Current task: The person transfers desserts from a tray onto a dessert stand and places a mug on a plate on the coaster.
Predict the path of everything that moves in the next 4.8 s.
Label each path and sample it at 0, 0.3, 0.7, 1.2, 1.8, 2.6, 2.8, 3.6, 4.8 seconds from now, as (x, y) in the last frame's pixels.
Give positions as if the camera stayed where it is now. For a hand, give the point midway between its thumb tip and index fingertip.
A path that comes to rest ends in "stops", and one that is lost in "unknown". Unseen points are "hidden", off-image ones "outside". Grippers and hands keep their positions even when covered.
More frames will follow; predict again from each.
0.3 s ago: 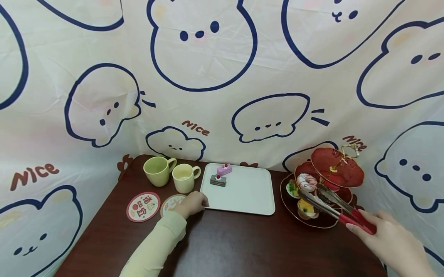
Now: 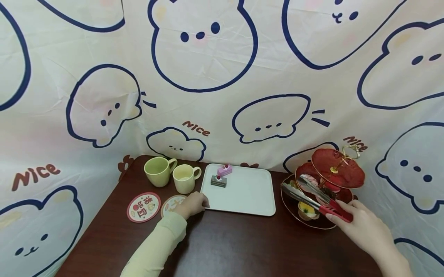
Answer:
metal tongs with red handles: (316, 200) (305, 191) (284, 183) (259, 186) (241, 188) (234, 189) (234, 189) (235, 189) (251, 183)
chocolate layered cake slice: (219, 182) (219, 182) (219, 182) (219, 182) (219, 182) (218, 181) (218, 181) (219, 181) (233, 174)
right hand: (328, 207) (313, 199) (294, 193) (266, 194) (249, 196) (243, 197) (241, 196) (241, 196) (261, 191)

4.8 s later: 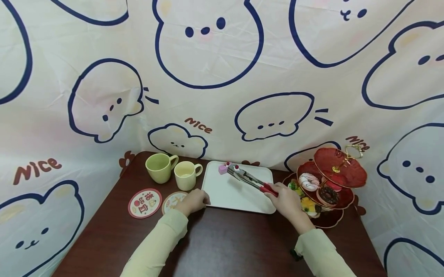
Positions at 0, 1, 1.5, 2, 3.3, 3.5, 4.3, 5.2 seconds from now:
metal tongs with red handles: (253, 181) (278, 175) (295, 173) (324, 174) (355, 185) (355, 184) (360, 183) (312, 169)
chocolate layered cake slice: (235, 172) (256, 160) (273, 157) (300, 155) (332, 165) stops
right hand: (262, 189) (289, 186) (310, 187) (339, 189) (373, 199) (374, 199) (375, 197) (321, 182)

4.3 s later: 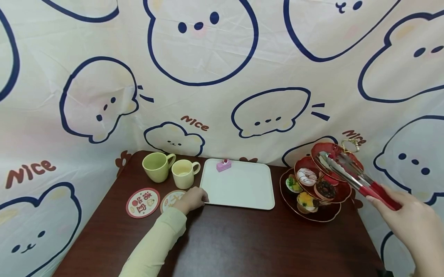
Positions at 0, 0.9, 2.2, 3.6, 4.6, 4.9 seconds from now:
metal tongs with red handles: (357, 178) (309, 165) (257, 174) (242, 177) (241, 174) (238, 172)
right hand: (372, 191) (318, 177) (265, 180) (248, 181) (245, 178) (243, 178)

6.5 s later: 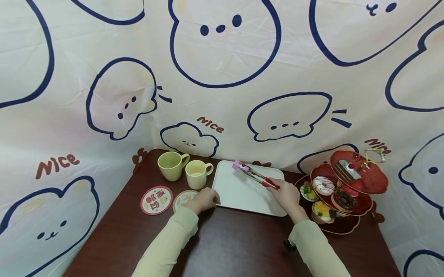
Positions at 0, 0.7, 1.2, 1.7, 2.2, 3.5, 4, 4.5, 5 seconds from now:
metal tongs with red handles: (260, 177) (270, 181) (284, 181) (307, 180) (352, 187) (421, 202) (404, 191) (394, 186) (394, 186)
pink cake slice: (240, 167) (248, 169) (261, 168) (282, 163) (321, 160) (393, 171) (376, 163) (365, 164) (365, 165)
right hand: (264, 182) (279, 187) (296, 190) (321, 193) (365, 203) outside (422, 205) (409, 198) (412, 200)

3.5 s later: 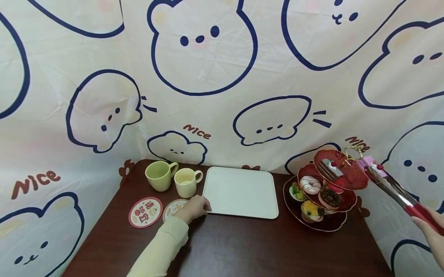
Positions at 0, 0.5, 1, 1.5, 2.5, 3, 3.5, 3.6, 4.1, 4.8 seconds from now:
metal tongs with red handles: (399, 194) (383, 185) (374, 181) (373, 181) (394, 187) (389, 190) (384, 193) (371, 191) (312, 181) (255, 186)
pink cake slice: (371, 166) (356, 159) (346, 161) (346, 162) stops
right hand: (422, 210) (399, 197) (388, 191) (390, 193) (417, 199) unknown

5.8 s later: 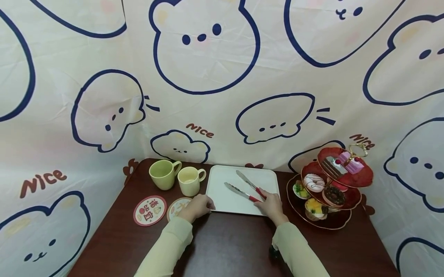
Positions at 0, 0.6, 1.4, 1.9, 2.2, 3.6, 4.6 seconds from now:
round coaster with yellow pattern: (179, 209) (179, 209) (179, 209) (179, 209) (183, 212) (190, 222) (206, 234)
left hand: (207, 212) (208, 211) (207, 211) (189, 202) (179, 203) (181, 215) (192, 232)
right hand: (253, 195) (254, 193) (254, 194) (240, 200) (222, 216) (201, 231) (218, 236)

